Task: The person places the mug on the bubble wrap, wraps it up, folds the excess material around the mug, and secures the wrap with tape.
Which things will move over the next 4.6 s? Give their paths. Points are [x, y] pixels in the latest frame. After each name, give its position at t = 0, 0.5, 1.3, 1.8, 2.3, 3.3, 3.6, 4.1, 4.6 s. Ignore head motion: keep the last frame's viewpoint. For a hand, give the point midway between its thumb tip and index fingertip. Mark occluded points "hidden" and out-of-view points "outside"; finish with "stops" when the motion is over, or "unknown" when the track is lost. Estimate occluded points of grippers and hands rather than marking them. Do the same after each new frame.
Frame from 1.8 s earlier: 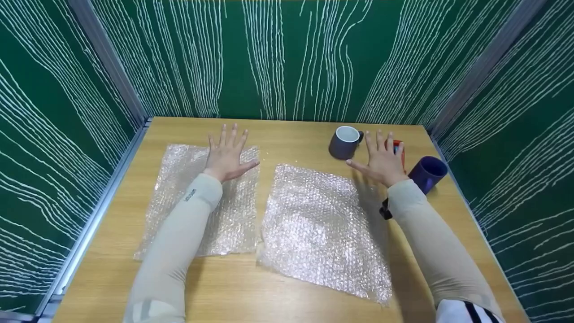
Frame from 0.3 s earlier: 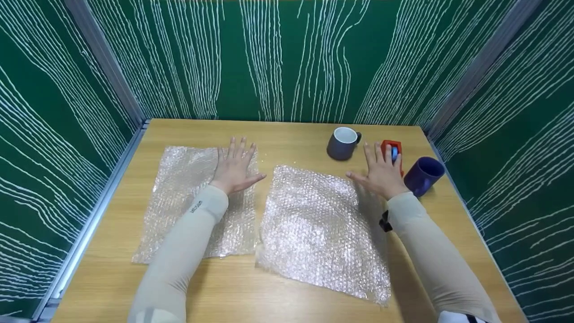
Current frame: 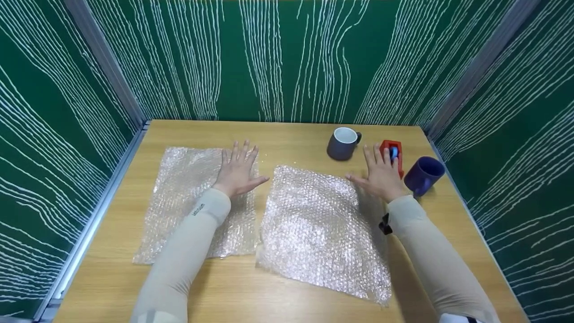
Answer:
bubble wrap sheet: [320, 231] [320, 231] [320, 231] [320, 231] [320, 231] [329, 230] [327, 225] [319, 216] [306, 220]
left hand: [275, 160] [278, 161] [280, 167] [282, 178] [285, 185] [291, 189] [288, 187] [276, 180] [261, 186]
right hand: [366, 158] [371, 159] [379, 165] [381, 179] [386, 189] [387, 198] [387, 195] [377, 183] [363, 183]

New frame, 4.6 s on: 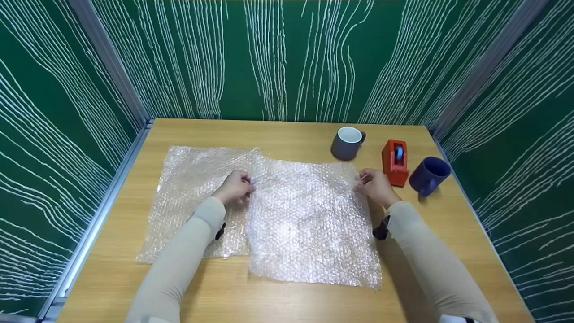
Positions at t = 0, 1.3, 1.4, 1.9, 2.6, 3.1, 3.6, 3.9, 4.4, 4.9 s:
left hand: [264, 185] [277, 185] [279, 188] [279, 197] stops
right hand: [367, 184] [369, 176] [369, 174] [374, 168] [396, 158] [416, 154] [435, 152] [439, 155] [449, 159] [451, 163]

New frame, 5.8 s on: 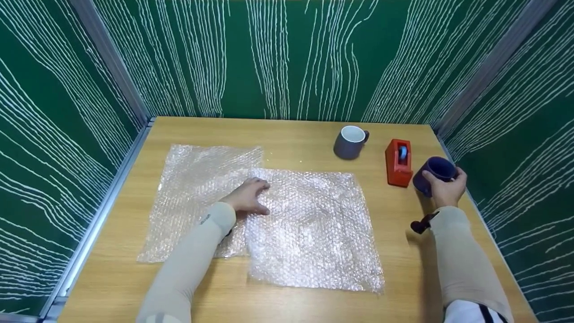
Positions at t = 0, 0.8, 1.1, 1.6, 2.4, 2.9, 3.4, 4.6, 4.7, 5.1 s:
dark purple mug: [434, 175] [435, 175] [435, 173] [438, 167] [436, 155] [430, 149] [420, 146] [394, 145] [391, 144] [382, 145]
right hand: [454, 166] [452, 167] [454, 164] [456, 157] [453, 146] [447, 140] [437, 135] [408, 135] [406, 135] [396, 136]

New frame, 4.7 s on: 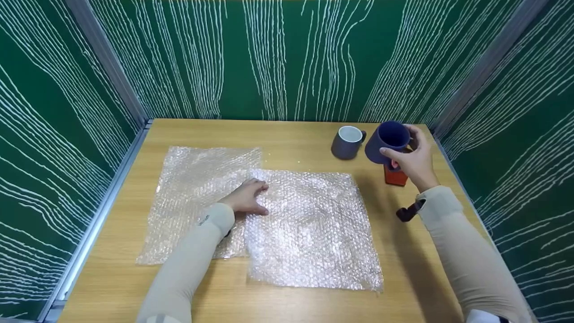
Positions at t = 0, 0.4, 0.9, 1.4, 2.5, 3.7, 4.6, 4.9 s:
dark purple mug: [387, 143] [379, 143] [369, 146] [357, 150] [334, 172] [313, 197] [309, 206] [309, 206]
right hand: [403, 134] [393, 135] [382, 138] [372, 143] [348, 166] [327, 191] [323, 201] [323, 202]

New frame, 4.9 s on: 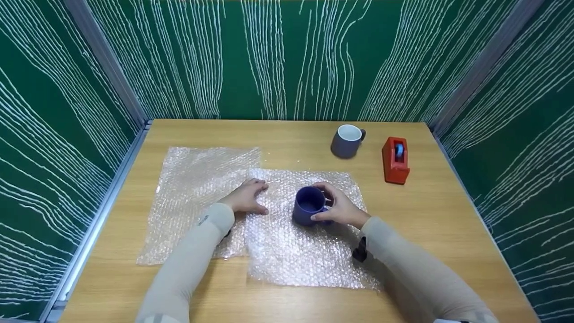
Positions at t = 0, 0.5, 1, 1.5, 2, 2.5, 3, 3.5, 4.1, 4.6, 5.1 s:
left hand: [280, 197] [277, 190] [271, 181] [266, 172] [270, 177] [279, 163] [290, 158] [304, 163] [318, 178] [325, 193] [324, 200]
right hand: [323, 201] [323, 201] [323, 201] [322, 201] [323, 201] [322, 196] [320, 190] [325, 186] [348, 170] [348, 159] [331, 166]

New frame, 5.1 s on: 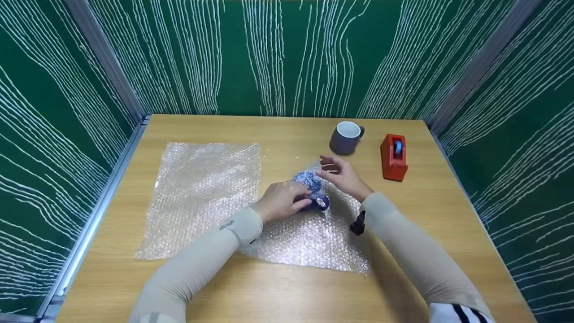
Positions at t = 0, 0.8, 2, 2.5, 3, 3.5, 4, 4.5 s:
left hand: [322, 196] [317, 172] [315, 177] stops
right hand: [330, 162] [326, 170] [326, 170] [339, 172] [348, 191] [354, 218] [366, 232] [372, 239]

